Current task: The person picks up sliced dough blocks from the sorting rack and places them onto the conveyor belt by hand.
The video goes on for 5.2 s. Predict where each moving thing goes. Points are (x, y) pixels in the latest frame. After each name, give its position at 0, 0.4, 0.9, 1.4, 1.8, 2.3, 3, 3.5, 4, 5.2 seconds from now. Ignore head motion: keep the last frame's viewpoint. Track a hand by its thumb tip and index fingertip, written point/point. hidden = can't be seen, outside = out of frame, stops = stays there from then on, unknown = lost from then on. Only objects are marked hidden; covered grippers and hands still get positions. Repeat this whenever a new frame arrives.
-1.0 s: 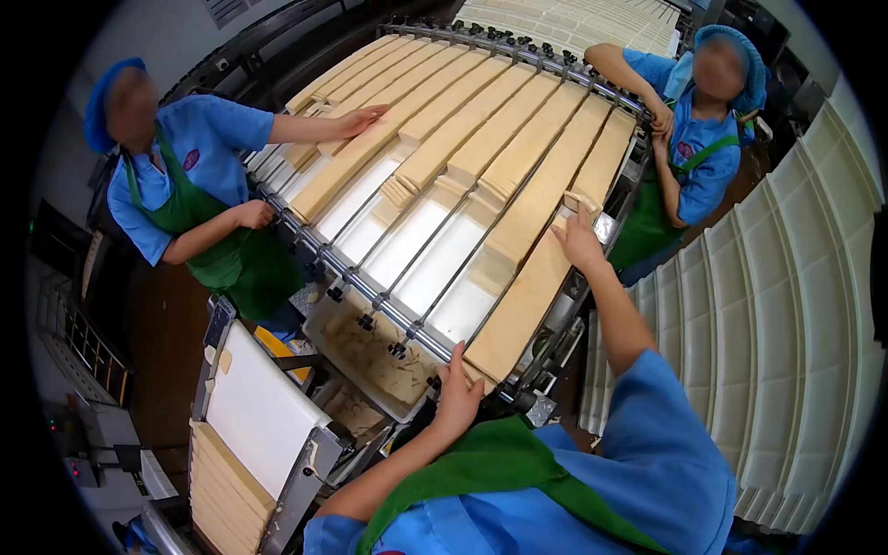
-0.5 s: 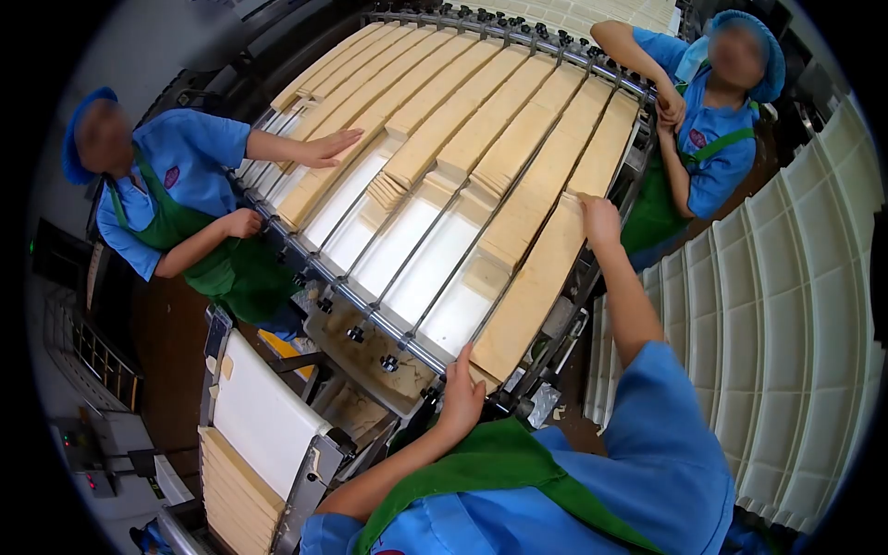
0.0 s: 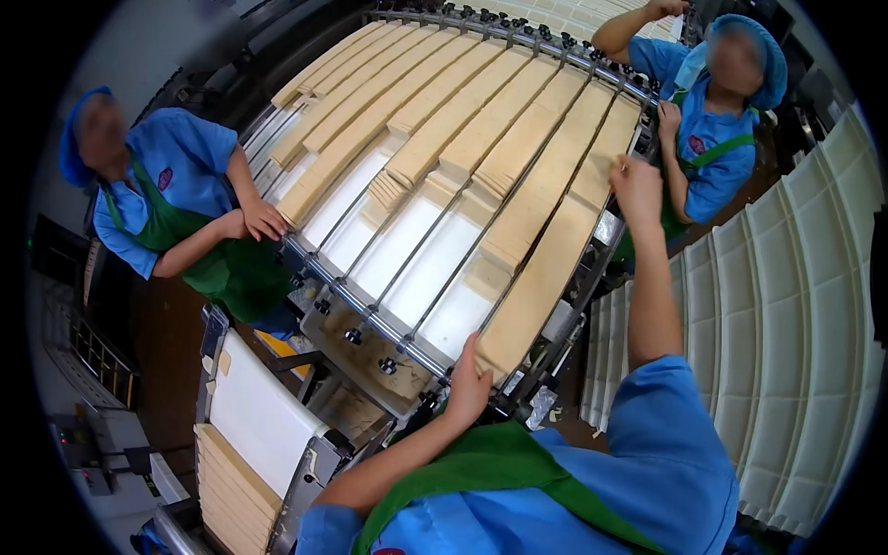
long sliced dough block: (538, 289) (553, 248) stops
long sliced dough block: (240, 465) (240, 465) (240, 465) (240, 465) (230, 465) (235, 463) (252, 410) (351, 338) (425, 253) (331, 283)
small dough slice: (616, 166) (416, 287) hidden hidden hidden hidden hidden hidden hidden hidden
small dough slice: (487, 369) (452, 364) hidden hidden hidden hidden hidden hidden hidden hidden
left hand: (487, 373)/(473, 334) (450, 378)/(432, 341) (319, 456)/(313, 450) (278, 497)/(269, 511) (272, 493)/(264, 508) (272, 493)/(257, 500) (275, 457)/(240, 443) (318, 398)/(295, 370) (378, 340)/(356, 305) (287, 508)/(276, 519)
right hand: (613, 166)/(613, 167) (433, 291)/(425, 282) (366, 357)/(356, 348) (313, 373)/(300, 366) (232, 437)/(218, 429) (216, 431)/(205, 418) (288, 390)/(263, 346) (415, 259)/(448, 234) (475, 195)/(498, 171) (285, 413)/(271, 395)

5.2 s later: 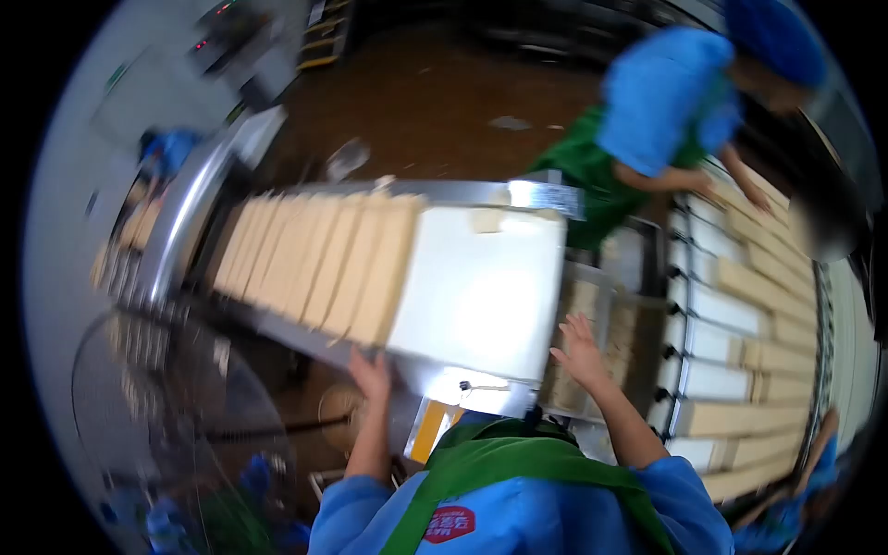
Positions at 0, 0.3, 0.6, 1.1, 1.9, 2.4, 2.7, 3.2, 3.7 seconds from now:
long sliced dough block: (386, 271) (394, 271) (401, 272) (457, 290) (580, 306) (715, 300) (739, 311) (768, 329) hidden
small dough slice: hidden hidden hidden hidden hidden (687, 280) (705, 292) (685, 310) hidden
left hand: (380, 356)/(352, 345) (388, 343)/(353, 328) (395, 334)/(361, 320) (398, 339)/(387, 303) (517, 333)/(505, 284) (684, 273)/(698, 257) (702, 289)/(716, 270) (681, 309)/(688, 289) (579, 404)/(593, 384)
right hand: (553, 352)/(562, 326) (451, 278)/(450, 246) (408, 219)/(407, 189) (513, 244)/(515, 241) (620, 326)/(649, 286) (737, 298)/(743, 306) (756, 305)/(761, 318) (714, 412)/(731, 401) (632, 488)/(650, 493)

